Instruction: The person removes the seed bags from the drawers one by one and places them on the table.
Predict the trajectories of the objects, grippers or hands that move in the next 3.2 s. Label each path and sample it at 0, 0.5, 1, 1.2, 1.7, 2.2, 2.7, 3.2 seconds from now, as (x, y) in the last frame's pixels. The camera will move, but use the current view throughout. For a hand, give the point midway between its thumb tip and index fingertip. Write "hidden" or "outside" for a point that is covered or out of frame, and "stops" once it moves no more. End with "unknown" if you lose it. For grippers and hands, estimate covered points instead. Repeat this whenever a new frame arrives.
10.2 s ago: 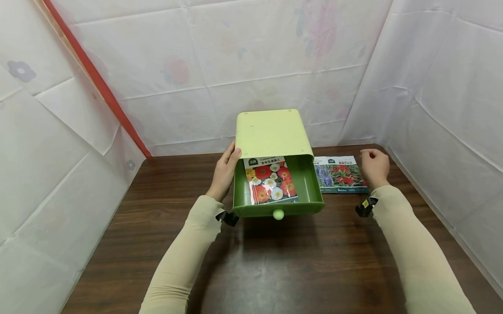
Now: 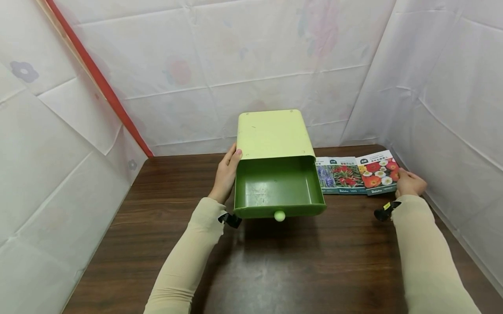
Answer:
seed bag with multicolored poppies: (379, 173) (377, 175) (377, 176) (377, 176) (377, 177) (376, 177) (370, 180) (370, 180)
right hand: (393, 168) (395, 177) (392, 183) (391, 184) (391, 185) (391, 183) (378, 161) (354, 146)

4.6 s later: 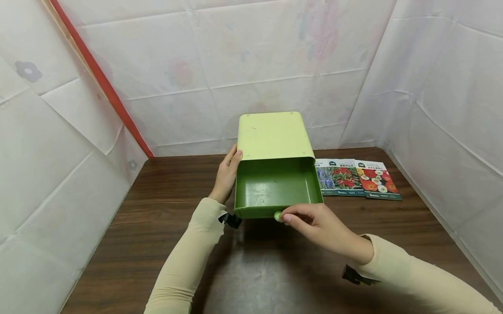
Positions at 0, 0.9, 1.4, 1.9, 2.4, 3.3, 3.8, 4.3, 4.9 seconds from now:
green plastic drawer with knob: (279, 188) (279, 188) (278, 188) (279, 184) (279, 179) (277, 170) stops

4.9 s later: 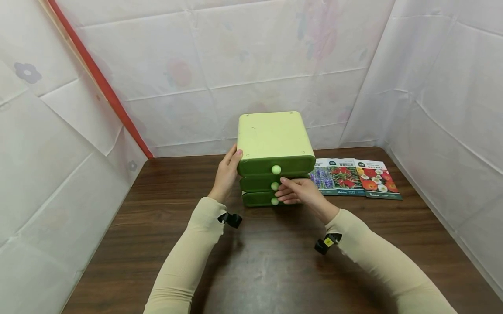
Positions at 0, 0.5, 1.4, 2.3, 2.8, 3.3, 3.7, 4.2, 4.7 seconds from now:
green plastic drawer with knob: (273, 183) (273, 183) (274, 184) (277, 194) (279, 203) (280, 208) stops
right hand: (272, 185) (266, 190) (266, 188) (269, 206) (272, 224) (273, 236) (273, 237) (273, 250) (277, 229)

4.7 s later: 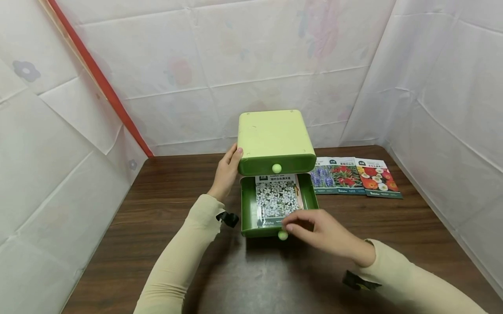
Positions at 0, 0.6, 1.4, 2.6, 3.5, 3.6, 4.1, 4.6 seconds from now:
seed bag with small white flowers: (277, 201) (277, 201) (276, 201) (270, 202) stops
right hand: (277, 229) (270, 198) (267, 198) (263, 199) (263, 192) (263, 194) (266, 185) (274, 182)

